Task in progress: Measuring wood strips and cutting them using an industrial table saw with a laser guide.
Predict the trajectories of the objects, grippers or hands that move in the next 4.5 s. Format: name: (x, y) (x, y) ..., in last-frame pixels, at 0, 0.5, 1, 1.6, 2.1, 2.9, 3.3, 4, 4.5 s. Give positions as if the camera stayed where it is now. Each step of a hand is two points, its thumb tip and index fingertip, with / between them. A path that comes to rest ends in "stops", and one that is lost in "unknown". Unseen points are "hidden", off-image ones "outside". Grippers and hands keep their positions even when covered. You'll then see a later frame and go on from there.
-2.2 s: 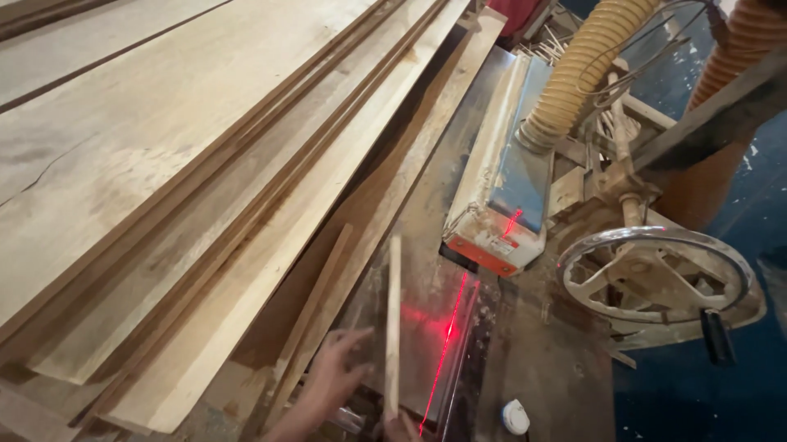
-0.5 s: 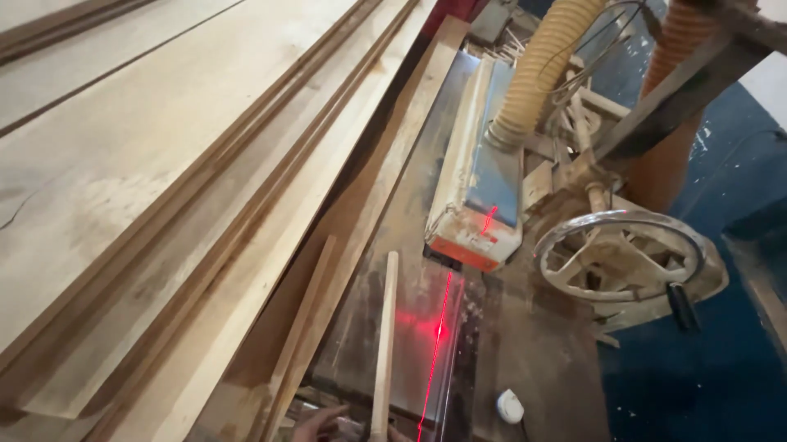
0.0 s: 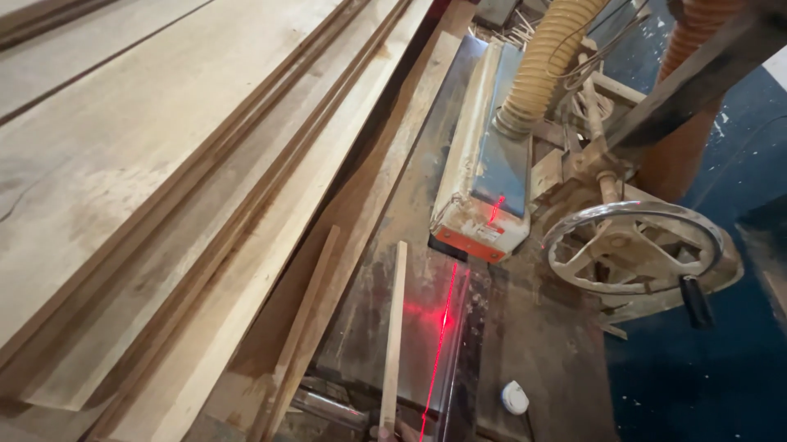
short thin wood strip: hidden (397, 344) (399, 343) (396, 344) (396, 345) (390, 339) (403, 323) stops
longer thin wood strip: (299, 328) (299, 328) (299, 328) (303, 319) (303, 322) (308, 336) (306, 330) (363, 306) (389, 299)

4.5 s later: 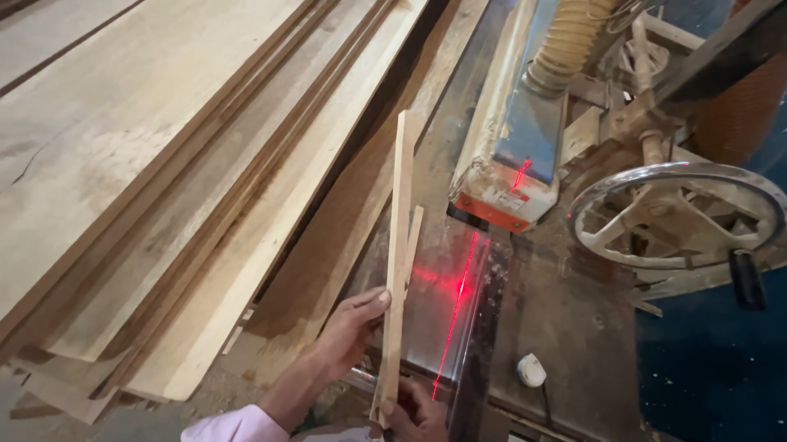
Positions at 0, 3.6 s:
longer thin wood strip: (397, 270) (365, 306)
left hand: (386, 296)/(403, 294) (376, 312)/(385, 315)
right hand: (385, 406)/(387, 382) outside

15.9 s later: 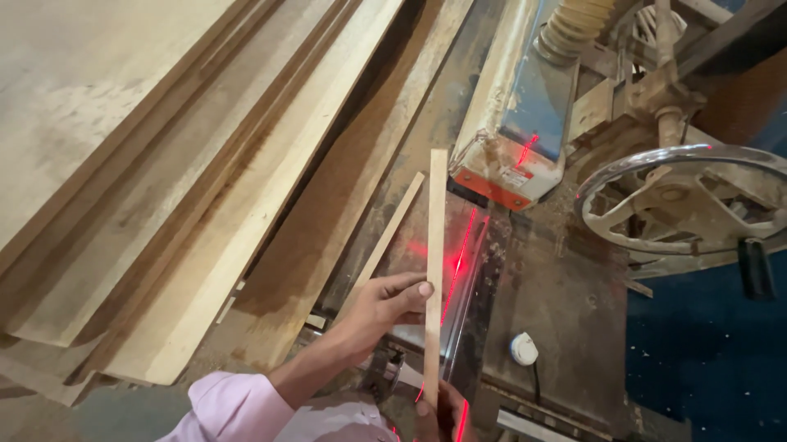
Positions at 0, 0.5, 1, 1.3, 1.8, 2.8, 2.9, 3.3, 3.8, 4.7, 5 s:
longer thin wood strip: (434, 289) (424, 297) (424, 295) (422, 289) (421, 292) (414, 299) (415, 299) (415, 303) (424, 302) (425, 335) (432, 334)
left hand: (426, 287)/(441, 283) (418, 287)/(434, 294) (417, 283)/(431, 292) (410, 271)/(421, 269) (413, 270)/(418, 275) (415, 276)/(413, 276) (416, 276)/(413, 276) (416, 278)/(413, 280) (421, 277)/(429, 277) (435, 297)/(435, 293) (440, 299)/(441, 292)

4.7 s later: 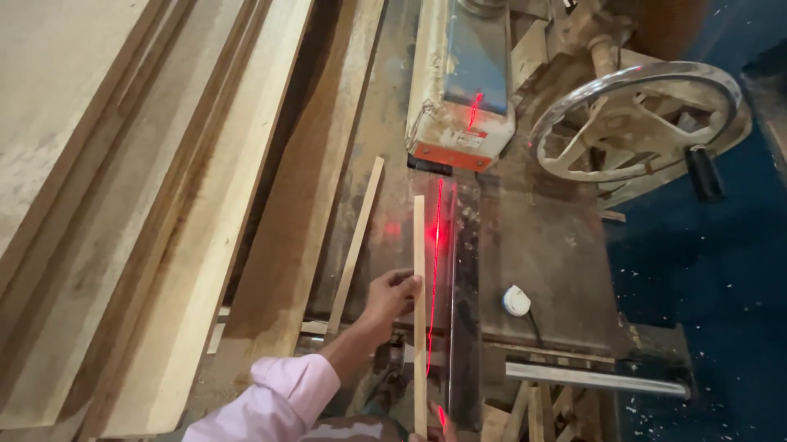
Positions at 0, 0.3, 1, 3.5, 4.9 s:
longer thin wood strip: (419, 317) (424, 316) (433, 320) (442, 337) (388, 280)
left hand: (417, 280)/(418, 275) (423, 280)/(423, 273) (431, 287)/(427, 281) (446, 326)/(445, 297) (380, 313)/(374, 295)

